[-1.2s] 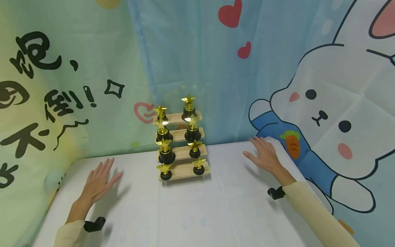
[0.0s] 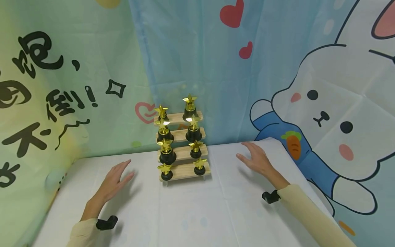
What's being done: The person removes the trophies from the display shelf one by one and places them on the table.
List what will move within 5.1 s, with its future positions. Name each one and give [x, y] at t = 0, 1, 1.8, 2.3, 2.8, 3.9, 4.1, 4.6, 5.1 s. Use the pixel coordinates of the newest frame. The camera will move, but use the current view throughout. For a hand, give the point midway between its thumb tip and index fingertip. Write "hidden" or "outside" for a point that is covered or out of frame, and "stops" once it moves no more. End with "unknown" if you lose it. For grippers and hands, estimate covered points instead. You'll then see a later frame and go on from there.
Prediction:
small gold star trophy: [199, 167] [199, 167] [199, 167] [199, 167] [199, 167] [200, 168] [200, 168] [193, 173] [186, 181]
left hand: [143, 165] [155, 159] [167, 154] [170, 155] stops
right hand: [246, 148] [234, 149] [223, 156] [214, 161] [210, 162] [208, 162] [208, 162] [202, 167] [194, 174]

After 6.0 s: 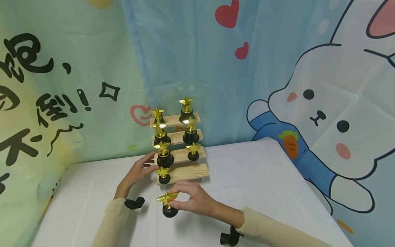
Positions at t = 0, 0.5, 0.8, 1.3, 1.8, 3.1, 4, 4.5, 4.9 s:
small gold star trophy: [169, 205] [167, 205] [163, 203] [160, 208] stops
right hand: [177, 197] [175, 198] [172, 196] [169, 201] [169, 203] [167, 205] [166, 203] [172, 182] [180, 167]

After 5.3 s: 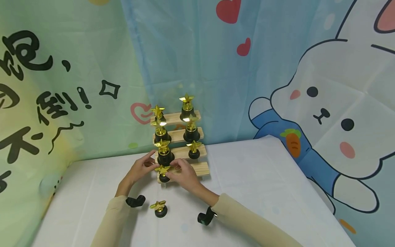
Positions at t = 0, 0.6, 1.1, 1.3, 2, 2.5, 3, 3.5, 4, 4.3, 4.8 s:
small gold star trophy: [164, 174] [163, 174] [164, 175] [164, 176] [172, 182] [176, 191] [177, 195] [180, 198] [181, 199] [180, 201] [178, 202]
right hand: [177, 167] [174, 169] [174, 169] [174, 169] [181, 176] [185, 185] [186, 188] [188, 191] [190, 193] [188, 195] [187, 196]

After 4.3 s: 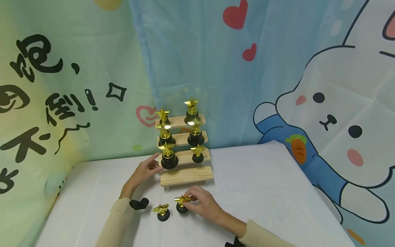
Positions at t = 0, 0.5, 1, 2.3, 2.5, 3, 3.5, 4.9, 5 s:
small gold star trophy: [197, 154] [197, 154] [197, 154] [197, 154] [197, 154] [197, 154] [198, 154] [197, 168] [197, 171]
right hand: [192, 199] [190, 200] [192, 203] [200, 172] [208, 159] [210, 152] [206, 155] [205, 171] [205, 173]

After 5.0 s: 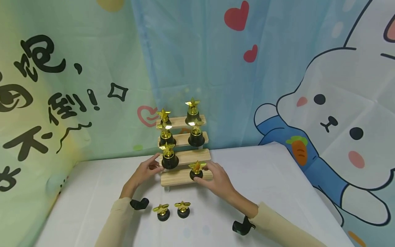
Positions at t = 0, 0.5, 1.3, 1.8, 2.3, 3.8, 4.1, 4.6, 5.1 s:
small gold star trophy: [197, 171] [197, 176] [200, 196] [202, 202] [201, 205] stops
right hand: [205, 173] [205, 178] [209, 196] [209, 201] [208, 204] [209, 187] [206, 177] [204, 164] [201, 162]

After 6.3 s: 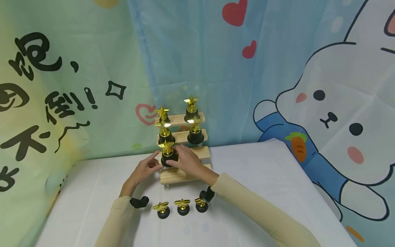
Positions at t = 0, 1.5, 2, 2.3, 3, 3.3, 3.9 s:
large gold star trophy: [169, 154] [177, 174] [183, 175] [190, 179] [219, 179] [222, 181] [223, 191]
right hand: [178, 155] [187, 175] [192, 177] [199, 179] [226, 180] [228, 181] [231, 191]

